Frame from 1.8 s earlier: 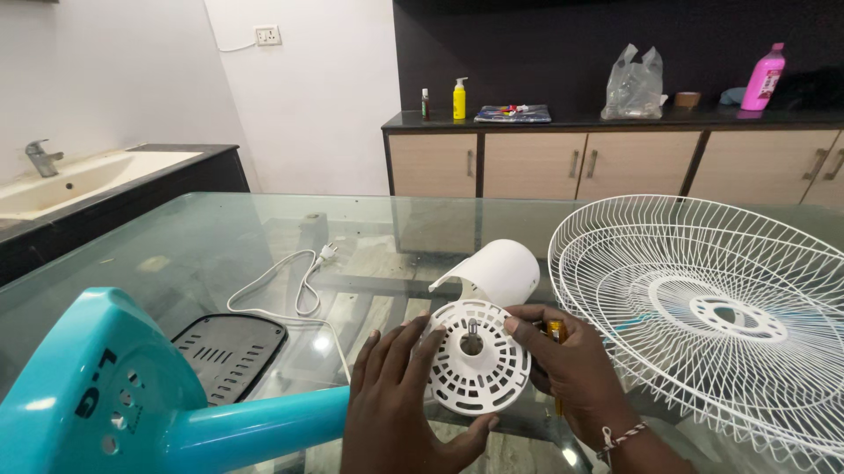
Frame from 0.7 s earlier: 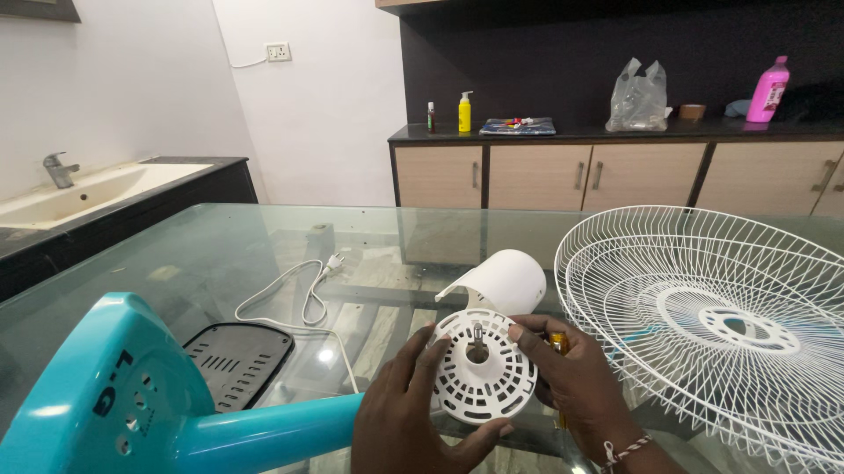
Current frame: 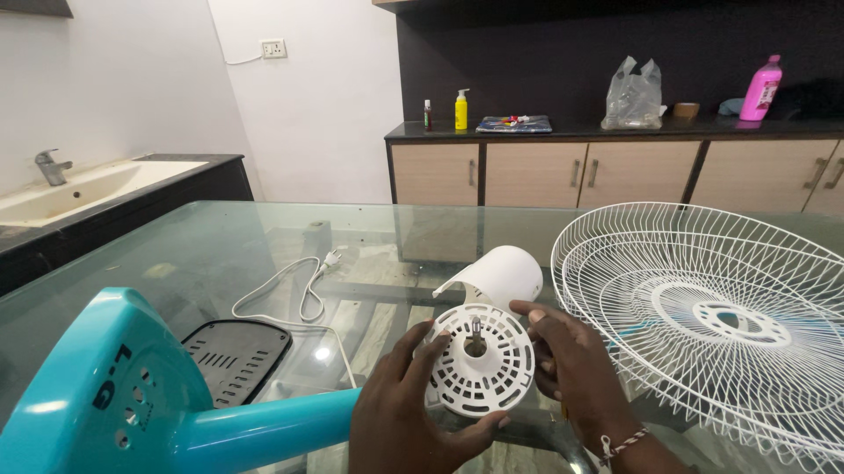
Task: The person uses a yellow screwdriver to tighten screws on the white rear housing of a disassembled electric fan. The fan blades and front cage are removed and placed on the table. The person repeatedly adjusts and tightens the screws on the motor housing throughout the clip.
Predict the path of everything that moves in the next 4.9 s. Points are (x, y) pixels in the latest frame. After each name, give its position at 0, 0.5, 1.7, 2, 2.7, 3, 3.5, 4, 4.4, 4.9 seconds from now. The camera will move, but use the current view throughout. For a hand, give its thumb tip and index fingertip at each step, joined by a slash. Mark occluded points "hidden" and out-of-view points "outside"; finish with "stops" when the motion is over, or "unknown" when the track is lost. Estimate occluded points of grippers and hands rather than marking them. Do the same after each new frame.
yellow screwdriver: (569, 336) (581, 329) (561, 341) (561, 341) (545, 352) (537, 357) (524, 366) (527, 361) (525, 358) hidden
teal fan stand with motor: (195, 428) (199, 434) (186, 454) stops
right hand: (538, 316)/(510, 313) (544, 304)/(555, 294) (527, 331)/(536, 332) (527, 331)/(536, 331) (495, 373)/(494, 357) (488, 381)/(488, 366) (486, 380)/(492, 366) (487, 378)/(490, 363) (490, 375)/(490, 366) (495, 392)/(494, 373)

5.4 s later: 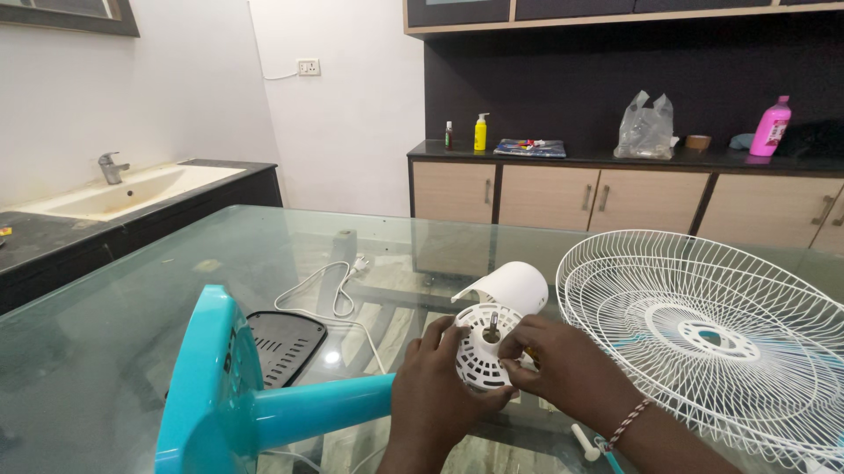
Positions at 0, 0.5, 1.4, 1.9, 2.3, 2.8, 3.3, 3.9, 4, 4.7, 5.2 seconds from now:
right hand: (509, 372)/(508, 357) (507, 370)/(505, 359) (503, 367)/(497, 357) (502, 369)/(508, 361) (502, 364)/(514, 356) (509, 363)/(504, 352) (503, 363)/(507, 361) (505, 363)/(503, 357) (504, 363)/(501, 354) (497, 359)/(512, 361) (506, 362)/(505, 354)

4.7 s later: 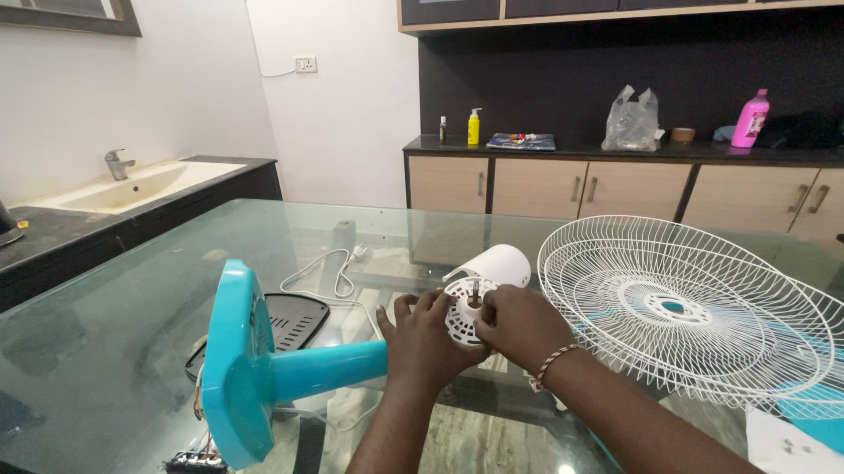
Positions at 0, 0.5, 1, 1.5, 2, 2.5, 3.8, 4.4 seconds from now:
yellow screwdriver: hidden hidden hidden (503, 284) (491, 285) (481, 287) (468, 296) (464, 293)
right hand: (479, 326)/(493, 328) (487, 327)/(486, 322) (498, 321)/(508, 316) (502, 269)/(495, 252) (488, 276)/(483, 257) (473, 279)/(466, 257) (453, 286)/(451, 274) (457, 298)/(443, 273)

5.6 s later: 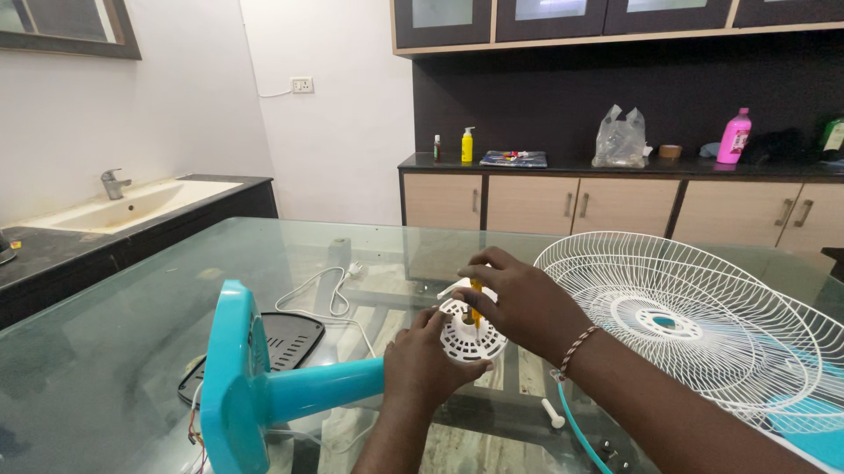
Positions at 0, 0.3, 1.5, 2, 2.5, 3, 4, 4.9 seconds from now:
yellow screwdriver: (476, 307) (472, 308) (461, 300) (458, 308) (466, 301) (473, 308) (477, 302) (482, 301)
right hand: (464, 296)/(463, 278) (461, 305)/(459, 286) (455, 303)/(439, 281) (447, 321)/(435, 292) (456, 308)/(457, 285) (473, 303)/(451, 282) (465, 303)/(459, 285) (472, 302)/(466, 283)

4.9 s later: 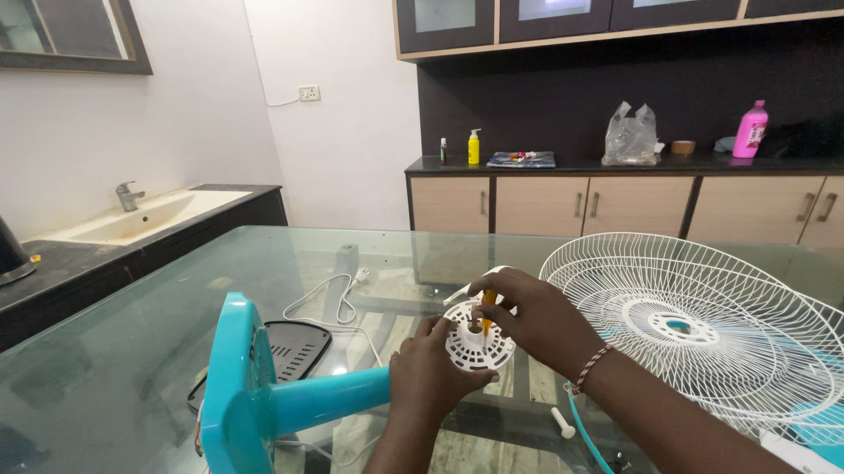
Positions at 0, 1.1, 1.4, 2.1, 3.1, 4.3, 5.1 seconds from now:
yellow screwdriver: (488, 309) (487, 316) (484, 308) (484, 309) (522, 305) (514, 412) (507, 380)
left hand: (492, 383)/(451, 328) (492, 385)/(450, 329) (492, 385)/(453, 326) (493, 385)/(450, 327) (491, 379)/(448, 324) (471, 371)/(452, 331) (495, 399)/(491, 381)
right hand: (477, 311)/(471, 291) (481, 313)/(469, 297) (467, 304)/(491, 312) (470, 315)/(479, 314) (522, 283)/(537, 311) (530, 383)/(529, 398) (537, 372)/(517, 369)

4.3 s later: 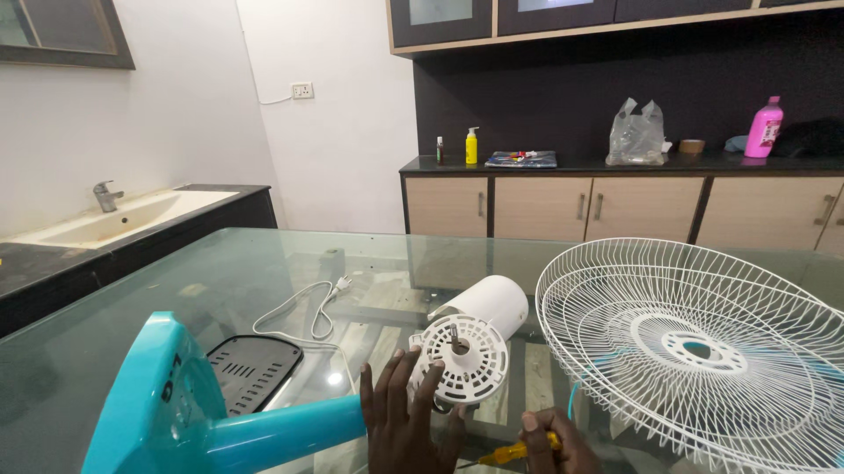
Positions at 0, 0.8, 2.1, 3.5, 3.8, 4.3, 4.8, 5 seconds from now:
yellow screwdriver: (512, 452) (501, 424) (369, 305) (441, 315) stops
teal fan stand with motor: (215, 437) (211, 432) (211, 432) (178, 366) stops
left hand: (459, 410)/(435, 363) (486, 450)/(480, 427) (391, 310)/(389, 317) (455, 330)/(449, 322) stops
right hand: (531, 418)/(529, 434) (538, 415)/(514, 407) (528, 413)/(529, 409) (506, 330)/(509, 328) (491, 332)/(489, 333) (483, 339)/(481, 344) (484, 349)/(481, 346) (474, 346)/(474, 342)

